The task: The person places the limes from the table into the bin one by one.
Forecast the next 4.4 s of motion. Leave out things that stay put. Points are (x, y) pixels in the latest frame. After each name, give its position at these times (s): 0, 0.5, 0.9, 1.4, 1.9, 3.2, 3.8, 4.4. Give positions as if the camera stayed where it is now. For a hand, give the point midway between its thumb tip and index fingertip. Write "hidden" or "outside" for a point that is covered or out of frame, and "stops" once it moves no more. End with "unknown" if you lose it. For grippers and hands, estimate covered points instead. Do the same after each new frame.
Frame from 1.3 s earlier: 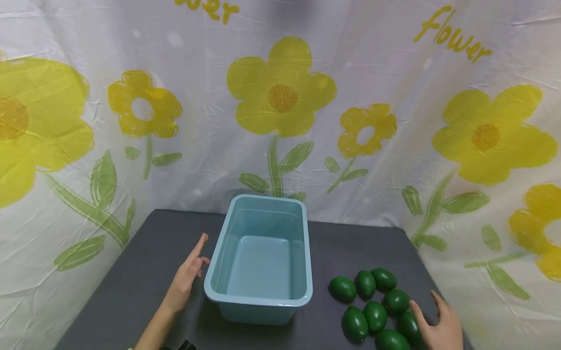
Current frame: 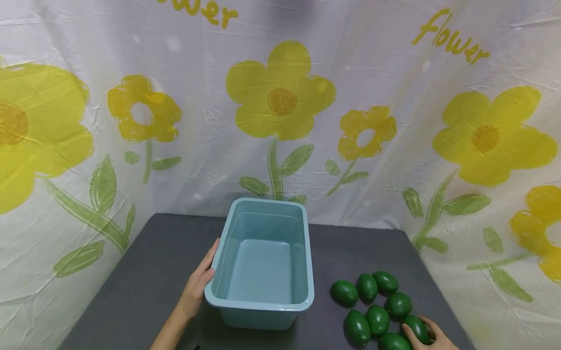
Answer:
green lime: (416, 330) (418, 319) (419, 311) (412, 295) (390, 272) (338, 244) (314, 233) (293, 242)

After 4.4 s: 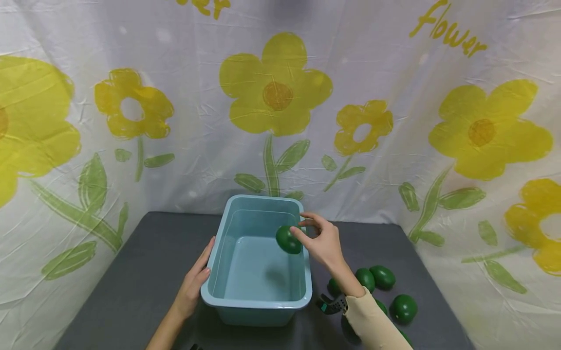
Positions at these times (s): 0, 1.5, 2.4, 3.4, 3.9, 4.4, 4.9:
green lime: (290, 239) (277, 301) stops
green lime: (336, 287) (336, 287) (341, 288) (342, 281) (348, 263) (351, 252) (344, 243)
right hand: (290, 220) (341, 266) (339, 288) (336, 278) (345, 259) (351, 251) (344, 242)

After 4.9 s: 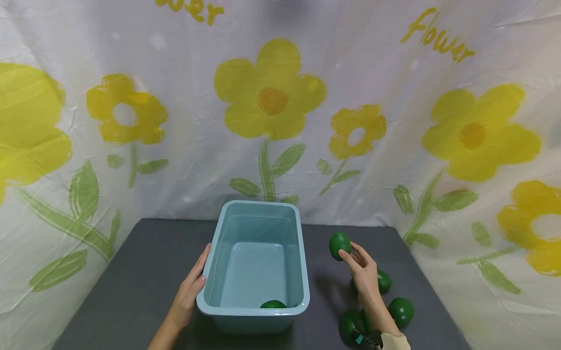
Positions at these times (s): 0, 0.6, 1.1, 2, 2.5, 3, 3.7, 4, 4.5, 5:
green lime: (340, 246) (331, 237) (314, 226) (290, 229) (249, 253) stops
right hand: (341, 246) (330, 237) (314, 226) (293, 224) (304, 225) (321, 228) (342, 248) (357, 252) (364, 260) (365, 262)

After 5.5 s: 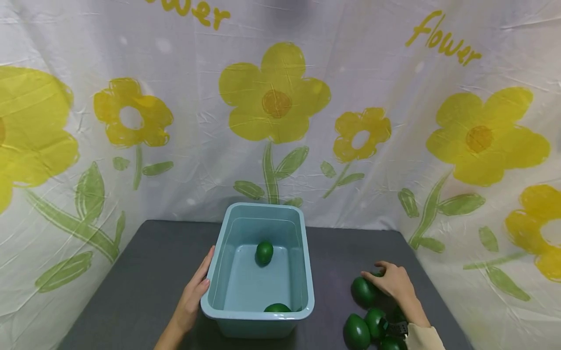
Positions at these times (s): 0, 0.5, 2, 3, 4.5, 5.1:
green lime: (380, 281) (383, 281) (378, 253) (352, 236) (299, 238) (266, 261)
right hand: (365, 267) (370, 276) (370, 245) (347, 229) (291, 231) (312, 236)

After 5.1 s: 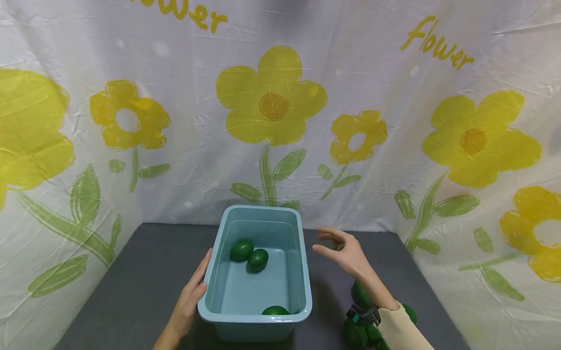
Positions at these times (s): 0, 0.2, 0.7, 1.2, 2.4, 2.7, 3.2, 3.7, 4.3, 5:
green lime: (360, 294) (360, 294) (360, 294) (360, 294) (361, 280) (359, 272) (362, 258) (360, 252) (353, 247) (340, 239)
right hand: (310, 237) (319, 243) (343, 255) (359, 273) (354, 279) (354, 268) (359, 255) (357, 251) (350, 245) (336, 238)

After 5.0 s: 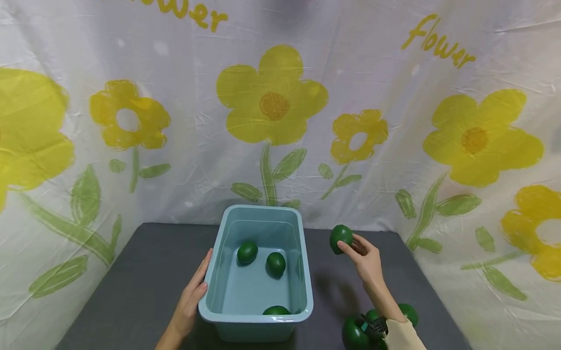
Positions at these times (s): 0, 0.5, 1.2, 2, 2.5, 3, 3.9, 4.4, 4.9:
green lime: (341, 239) (338, 237) (318, 228) (297, 233) (268, 298) stops
right hand: (337, 238) (333, 236) (314, 227) (293, 230) (299, 230) (316, 240) (343, 262) (349, 300) (350, 309)

